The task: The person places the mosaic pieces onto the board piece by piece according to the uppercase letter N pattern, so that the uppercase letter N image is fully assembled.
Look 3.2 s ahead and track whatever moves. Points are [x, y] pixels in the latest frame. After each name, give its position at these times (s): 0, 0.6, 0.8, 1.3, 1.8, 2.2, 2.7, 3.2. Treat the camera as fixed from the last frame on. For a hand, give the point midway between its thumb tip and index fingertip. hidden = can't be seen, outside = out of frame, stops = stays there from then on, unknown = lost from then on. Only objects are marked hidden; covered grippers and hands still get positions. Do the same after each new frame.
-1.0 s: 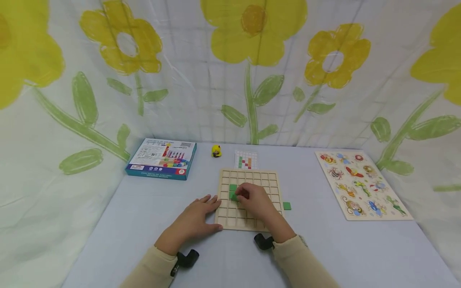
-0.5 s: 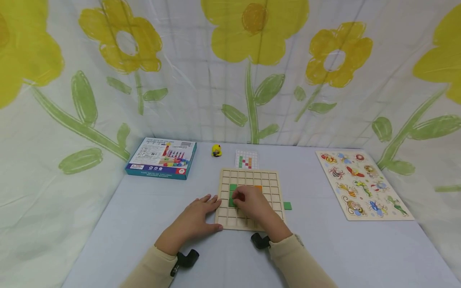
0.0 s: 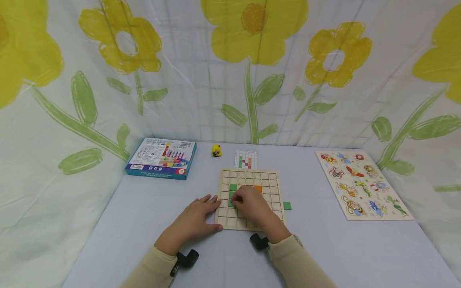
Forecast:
green square mosaic tile: [287, 206] [287, 206] [287, 206] [287, 206] [291, 202] [263, 201] [232, 209] [231, 212]
right hand: [229, 204] [244, 192] [267, 188] [285, 207] [288, 204] [263, 201] [230, 207] [229, 213]

